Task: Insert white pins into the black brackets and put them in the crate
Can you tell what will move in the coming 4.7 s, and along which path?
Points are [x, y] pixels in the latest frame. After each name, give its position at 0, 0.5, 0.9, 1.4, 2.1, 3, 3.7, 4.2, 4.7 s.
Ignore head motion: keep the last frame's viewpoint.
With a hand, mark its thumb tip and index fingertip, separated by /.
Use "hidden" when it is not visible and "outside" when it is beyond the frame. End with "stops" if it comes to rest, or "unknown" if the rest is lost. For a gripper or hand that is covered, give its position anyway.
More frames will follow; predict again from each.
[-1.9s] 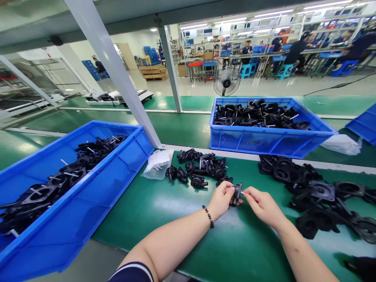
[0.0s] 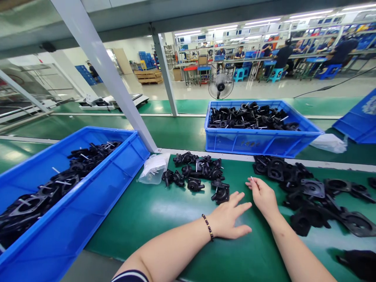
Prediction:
black plastic bracket: [222, 194] [210, 187] stops
black plastic bracket: hidden hidden hidden hidden [240, 198] [241, 198] [228, 190] [230, 191] [232, 193]
black plastic bracket: hidden hidden hidden hidden [252, 211] hidden hidden [266, 198] [266, 198]
white pin: hidden [249, 180] [260, 178] [272, 183] hidden [250, 180] [243, 188] [234, 196] [235, 195]
left hand: [250, 234]/[251, 205] [240, 211]/[241, 197] [239, 207]/[242, 201] [237, 205]/[241, 199] [236, 208]/[238, 203] [236, 197]/[233, 189] [222, 182]/[237, 193] [223, 184]/[238, 195] [228, 186]/[234, 194]
right hand: [251, 181]/[248, 181] [252, 182]/[248, 181] [261, 180]/[259, 180] [276, 185]/[274, 187] [245, 186]/[242, 188] [253, 185]/[248, 181] [245, 192]/[247, 199] [237, 198]/[237, 207] [236, 197]/[238, 206]

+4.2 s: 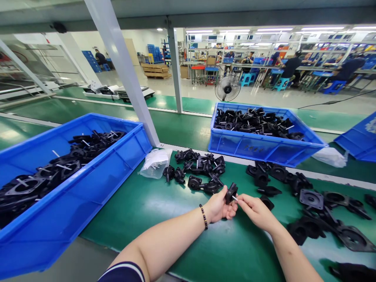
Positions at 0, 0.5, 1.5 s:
black plastic bracket: [231, 193] [233, 195] [233, 201]
left hand: [224, 185]/[239, 198] [230, 188]/[235, 197] [237, 199]/[232, 191]

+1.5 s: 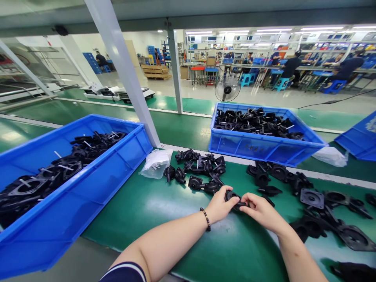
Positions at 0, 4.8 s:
right hand: [241, 206]/[244, 206] [209, 180]/[217, 192]

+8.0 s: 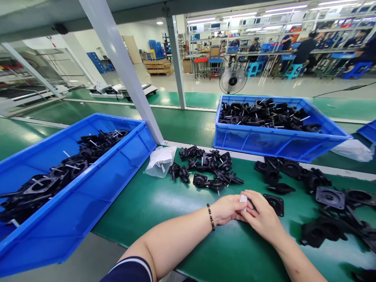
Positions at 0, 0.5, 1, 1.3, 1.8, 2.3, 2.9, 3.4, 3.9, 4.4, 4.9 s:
bunch of white pins: [243, 201] [247, 204] [249, 211] [250, 212] [249, 212] [243, 198] [250, 209] [249, 209] [240, 195] [243, 200] [244, 203]
left hand: [251, 205]/[250, 208] [250, 206]/[251, 212] [248, 213]/[253, 220] [249, 213]/[254, 220] [253, 214]/[252, 221] [247, 200]/[248, 202] [251, 212]/[251, 222] [256, 211]/[254, 221] [246, 198]/[246, 200] [249, 204]/[249, 208] [252, 207]/[252, 215]
right hand: [243, 207]/[240, 195] [249, 209]/[247, 202] [252, 213]/[249, 211] [253, 212]/[250, 213] [255, 214]/[254, 215] [249, 211]/[241, 208] [251, 208]/[250, 208] [256, 207]/[258, 210] [247, 210]/[241, 207] [242, 210]/[243, 192] [242, 210]/[240, 194]

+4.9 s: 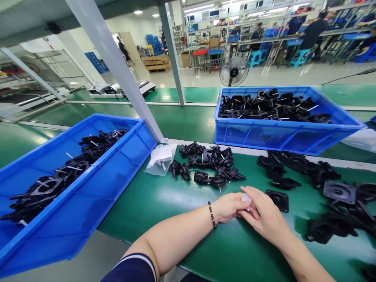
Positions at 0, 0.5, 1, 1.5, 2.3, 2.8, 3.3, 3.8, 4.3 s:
bunch of white pins: [246, 200] [250, 205] [253, 209] [253, 211] [253, 212] [265, 198] [255, 204] [251, 203] [252, 199]
left hand: [254, 204]/[255, 212] [253, 207]/[260, 214] [254, 211]/[264, 218] [254, 215]/[265, 220] [257, 215]/[265, 220] [259, 215]/[256, 202] [259, 219]/[256, 190] [256, 213]/[257, 193] [259, 218]/[255, 187]
right hand: [244, 207]/[242, 190] [250, 211]/[246, 197] [251, 215]/[242, 205] [252, 214]/[243, 214] [250, 213]/[239, 213] [262, 196]/[253, 198] [249, 197]/[248, 204] [248, 198]/[241, 201] [249, 198]/[247, 209]

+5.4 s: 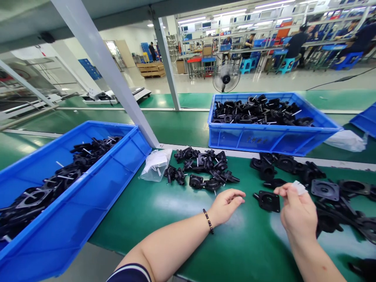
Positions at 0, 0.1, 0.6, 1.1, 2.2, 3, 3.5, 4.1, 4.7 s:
black plastic bracket: [269, 201] [269, 201] [243, 207] [238, 194] [239, 197] [240, 196] [240, 197] [241, 199] [236, 188]
bunch of white pins: [298, 188] [295, 186] [263, 187] [259, 187] [254, 191] [257, 190] [260, 188] [258, 189] [252, 191]
left hand: [243, 199]/[246, 197] [243, 200]/[246, 197] [243, 222]/[249, 197] [244, 203]/[238, 188] [234, 186]/[242, 191] [243, 201]/[240, 190] [244, 206]/[241, 188] [249, 211]/[243, 190] [232, 182]/[243, 195]
right hand: [288, 185]/[282, 189] [286, 184]/[281, 188] [257, 186]/[254, 190] [254, 186]/[252, 188] [249, 192]/[247, 194] [252, 191]/[254, 196] [254, 190]/[254, 192] [255, 191]/[253, 193] [249, 192]/[252, 196]

